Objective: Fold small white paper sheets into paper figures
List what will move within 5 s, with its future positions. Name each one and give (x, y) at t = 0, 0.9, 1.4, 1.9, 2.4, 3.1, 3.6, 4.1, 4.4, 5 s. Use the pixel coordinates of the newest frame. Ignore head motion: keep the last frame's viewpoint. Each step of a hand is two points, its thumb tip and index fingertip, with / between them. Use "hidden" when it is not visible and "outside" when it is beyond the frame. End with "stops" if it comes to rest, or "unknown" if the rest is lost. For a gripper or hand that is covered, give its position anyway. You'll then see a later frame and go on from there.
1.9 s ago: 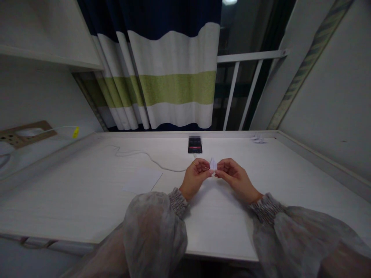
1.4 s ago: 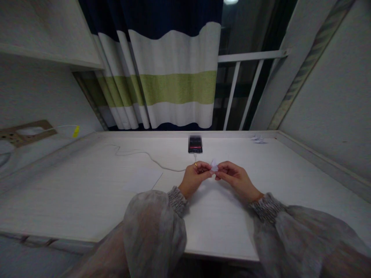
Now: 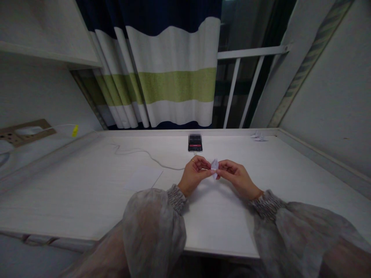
left hand: (216, 173)/(207, 165) (214, 169)/(205, 163) (215, 170)/(211, 169) (215, 169)/(211, 172) (216, 172)/(213, 176) (214, 172)/(210, 174) (213, 170)/(210, 173) (211, 166)/(208, 165) (209, 165)/(212, 170) (215, 169)/(214, 170)
right hand: (216, 171)/(216, 169) (214, 170)/(213, 171) (213, 170)/(212, 172) (212, 170)/(213, 176) (212, 173)/(215, 178) (209, 173)/(214, 178) (210, 171)/(213, 175) (208, 168)/(212, 172) (209, 168)/(212, 172) (210, 170)/(216, 167)

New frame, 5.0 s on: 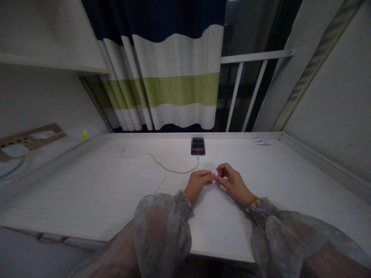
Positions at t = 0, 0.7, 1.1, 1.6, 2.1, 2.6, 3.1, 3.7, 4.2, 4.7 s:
left hand: (217, 175)/(216, 175) (216, 174)/(209, 169) (217, 176)/(212, 172) (215, 176)/(212, 173) (216, 179)/(214, 175) (218, 179)/(211, 174) (216, 177)/(207, 167) stops
right hand: (213, 176)/(218, 172) (214, 175)/(218, 169) (215, 177)/(219, 173) (216, 177)/(217, 175) (220, 178)/(218, 178) (217, 177)/(218, 174) (216, 176)/(218, 175) (217, 177)/(218, 178) (215, 176)/(216, 178) (215, 178)/(217, 182)

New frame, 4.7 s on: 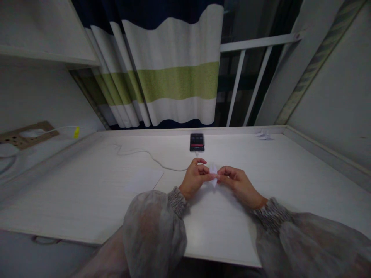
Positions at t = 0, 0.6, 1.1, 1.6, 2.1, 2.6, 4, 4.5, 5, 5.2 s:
white origami paper crane: (214, 174) (213, 172) (215, 170) (217, 181) (217, 184) (216, 185) (216, 183) stops
left hand: (218, 176)/(205, 164) (217, 175)/(207, 161) (218, 173)/(214, 172) (222, 182)/(215, 182) (223, 183)/(214, 183) (223, 185)/(214, 184) (220, 182)/(214, 182) (220, 180)/(213, 180) (222, 179)/(218, 179) (221, 177)/(218, 180)
right hand: (215, 176)/(218, 180) (215, 175)/(218, 179) (217, 173)/(218, 177) (216, 174)/(217, 177) (217, 175)/(219, 179) (217, 175)/(220, 179) (215, 174)/(217, 178) (221, 169)/(219, 174) (221, 173)/(219, 172) (221, 175)/(219, 173)

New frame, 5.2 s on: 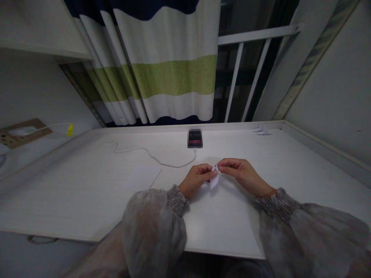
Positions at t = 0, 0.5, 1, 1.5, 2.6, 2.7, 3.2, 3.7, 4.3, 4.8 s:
white origami paper crane: (214, 176) (215, 179) (214, 180) (214, 174) (213, 168) (213, 168) (214, 168) (215, 169) (215, 171) (212, 174)
left hand: (220, 172)/(216, 175) (222, 176)/(218, 176) (222, 177)/(217, 176) (221, 173)/(217, 174) (218, 169)/(216, 167) (219, 170)/(217, 167) (217, 169)/(217, 167) (218, 169)/(219, 169) (220, 173)/(218, 171) (219, 172)/(215, 171)
right hand: (219, 170)/(217, 168) (218, 172)/(217, 169) (223, 173)/(223, 176) (221, 173)/(219, 175) (220, 168)/(216, 170) (219, 169)/(217, 169) (219, 168)/(220, 170) (220, 167)/(221, 172) (220, 167)/(220, 171) (224, 161)/(219, 166)

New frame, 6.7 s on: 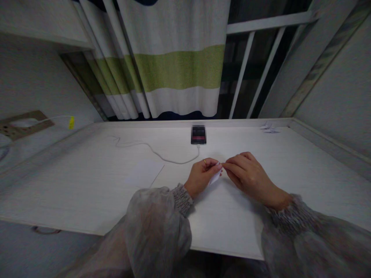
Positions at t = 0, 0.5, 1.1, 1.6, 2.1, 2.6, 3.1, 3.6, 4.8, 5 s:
white origami paper crane: (217, 173) (216, 173) (215, 172) (217, 174) (218, 168) (221, 166) (225, 171) (222, 178) (224, 171) (225, 171)
left hand: (225, 166)/(221, 168) (223, 165)/(221, 168) (221, 165)/(223, 166) (221, 165)/(215, 163) (223, 172)/(214, 160) (225, 167)/(219, 170) (226, 172)/(221, 174) (223, 174)/(221, 179) (222, 168)/(218, 174) (222, 168)/(218, 174)
right hand: (225, 168)/(221, 168) (225, 168)/(221, 169) (221, 165)/(222, 167) (220, 165)/(221, 169) (222, 164)/(223, 167) (227, 164)/(227, 171) (229, 160)/(223, 170) (223, 171)/(228, 181) (229, 168)/(232, 175) (229, 167)/(233, 175)

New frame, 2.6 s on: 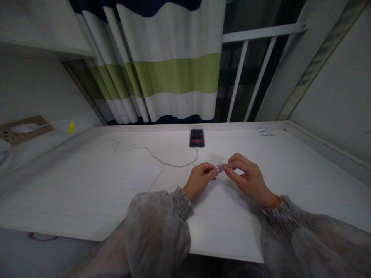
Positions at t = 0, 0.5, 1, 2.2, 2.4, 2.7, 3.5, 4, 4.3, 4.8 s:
white origami paper crane: (219, 168) (222, 174) (219, 181) (222, 174) (222, 173) (223, 174) (222, 173) (222, 172) stops
left hand: (222, 169)/(217, 173) (224, 174)/(219, 177) (221, 177)/(219, 182) (219, 170)/(216, 177) (219, 170)/(216, 177) (218, 171)/(213, 179) (212, 168)/(211, 180) (211, 165)/(208, 178) stops
right hand: (224, 167)/(224, 173) (226, 163)/(221, 173) (220, 174)/(226, 183) (226, 171)/(229, 178) (226, 170)/(230, 177) (228, 171)/(232, 179) (228, 170)/(231, 179) (229, 170)/(231, 178) (230, 169)/(230, 175) (231, 169)/(231, 175)

